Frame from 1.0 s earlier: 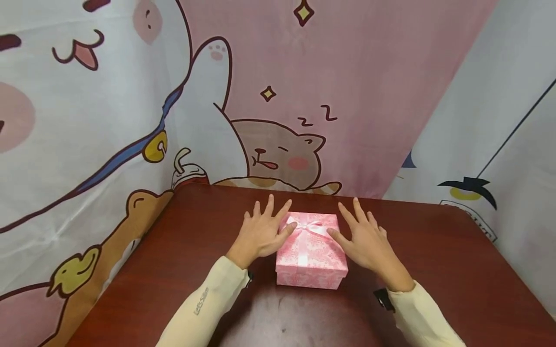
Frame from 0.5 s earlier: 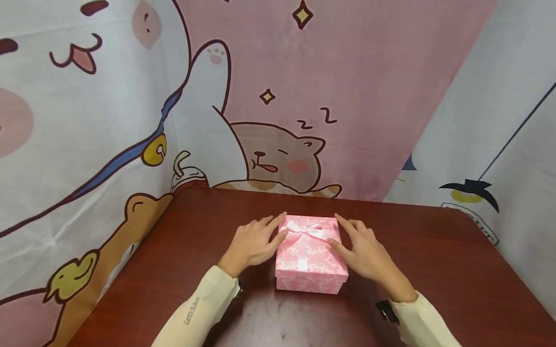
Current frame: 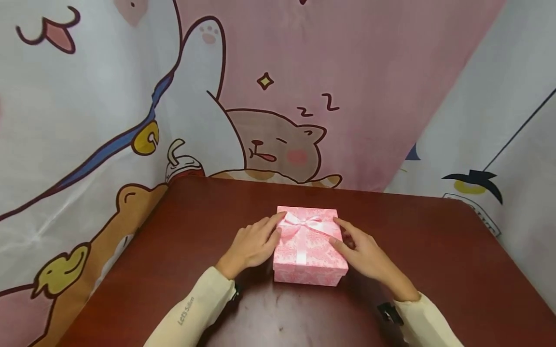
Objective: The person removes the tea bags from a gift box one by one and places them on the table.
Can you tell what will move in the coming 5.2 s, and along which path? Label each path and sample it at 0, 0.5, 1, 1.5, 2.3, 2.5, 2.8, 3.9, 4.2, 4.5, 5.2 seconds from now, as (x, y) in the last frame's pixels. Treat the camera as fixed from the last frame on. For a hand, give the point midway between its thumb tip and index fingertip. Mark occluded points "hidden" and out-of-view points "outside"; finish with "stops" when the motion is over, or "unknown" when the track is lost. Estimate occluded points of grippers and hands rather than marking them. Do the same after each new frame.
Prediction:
pink gift box lid with bow: (309, 237) (309, 236) (310, 237) (310, 232) (309, 226) (306, 224) (303, 225) (284, 223) (278, 222) (272, 221) (262, 220)
left hand: (290, 223) (291, 223) (291, 222) (291, 218) (289, 209) (287, 208) (283, 208) (265, 206) (260, 205) (254, 204) (243, 204)
right hand: (338, 231) (338, 231) (338, 230) (340, 226) (340, 218) (338, 217) (334, 217) (314, 216) (309, 215) (303, 214) (292, 213)

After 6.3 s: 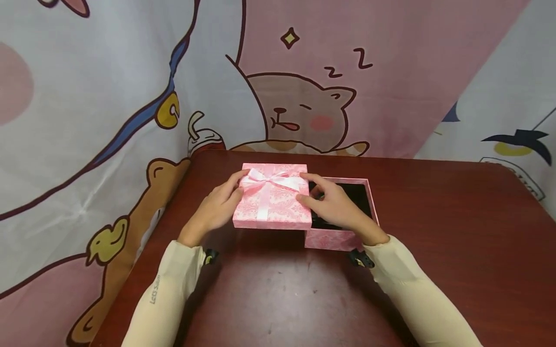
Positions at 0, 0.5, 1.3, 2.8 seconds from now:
pink gift box lid with bow: (274, 194) (265, 195) (250, 201) (237, 214)
left hand: (253, 180) (245, 180) (232, 185) (220, 198)
right hand: (304, 186) (295, 186) (280, 194) (265, 206)

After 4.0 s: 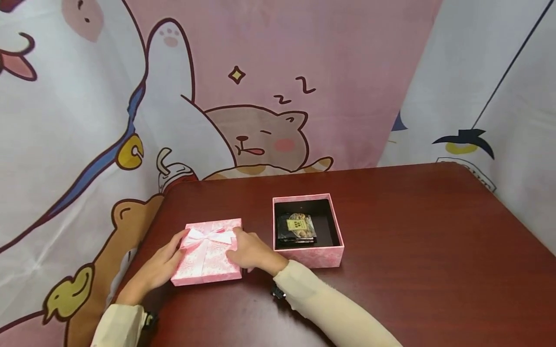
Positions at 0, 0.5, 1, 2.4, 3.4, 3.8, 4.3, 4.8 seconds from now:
pink gift box lid with bow: hidden (210, 253) (209, 256) (199, 257) stops

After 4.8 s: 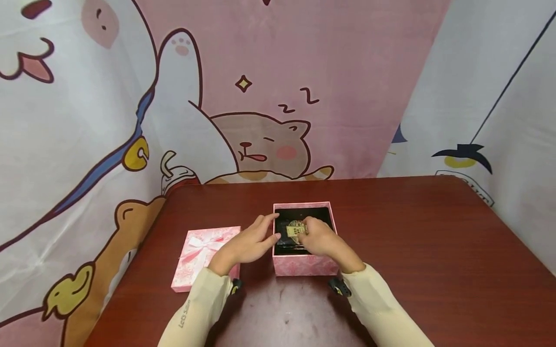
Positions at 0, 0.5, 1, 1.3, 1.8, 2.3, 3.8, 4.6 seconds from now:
right hand: (308, 232) (306, 233) (306, 234) (307, 235) (307, 229) (306, 226) (298, 222) (304, 221)

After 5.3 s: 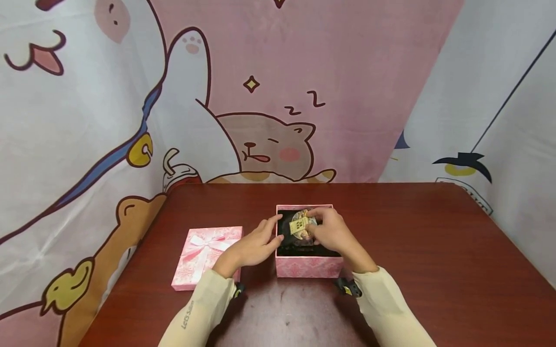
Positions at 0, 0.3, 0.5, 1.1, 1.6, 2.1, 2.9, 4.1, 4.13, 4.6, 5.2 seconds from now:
tea bag with yellow label: (299, 227) (302, 226) (305, 225) (311, 225) (317, 224) (322, 224) (331, 223) (347, 222) (347, 222) (354, 221) (361, 223)
right hand: (312, 221) (316, 222) (320, 221) (326, 220) (333, 220) (339, 220) (349, 218) (367, 217) (367, 217) (373, 216) (381, 217)

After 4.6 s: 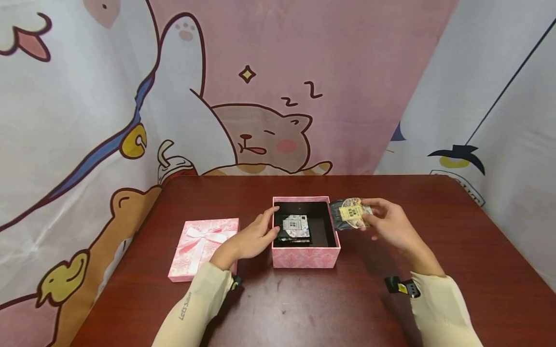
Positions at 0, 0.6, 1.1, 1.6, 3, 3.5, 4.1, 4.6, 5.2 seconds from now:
tea bag with yellow label: (350, 213) (357, 215) (356, 220) (353, 221) (350, 231) (350, 233) stops
right hand: (369, 208) (376, 209) (374, 214) (371, 216) (366, 229) (367, 230) (370, 229) (364, 215) (351, 207)

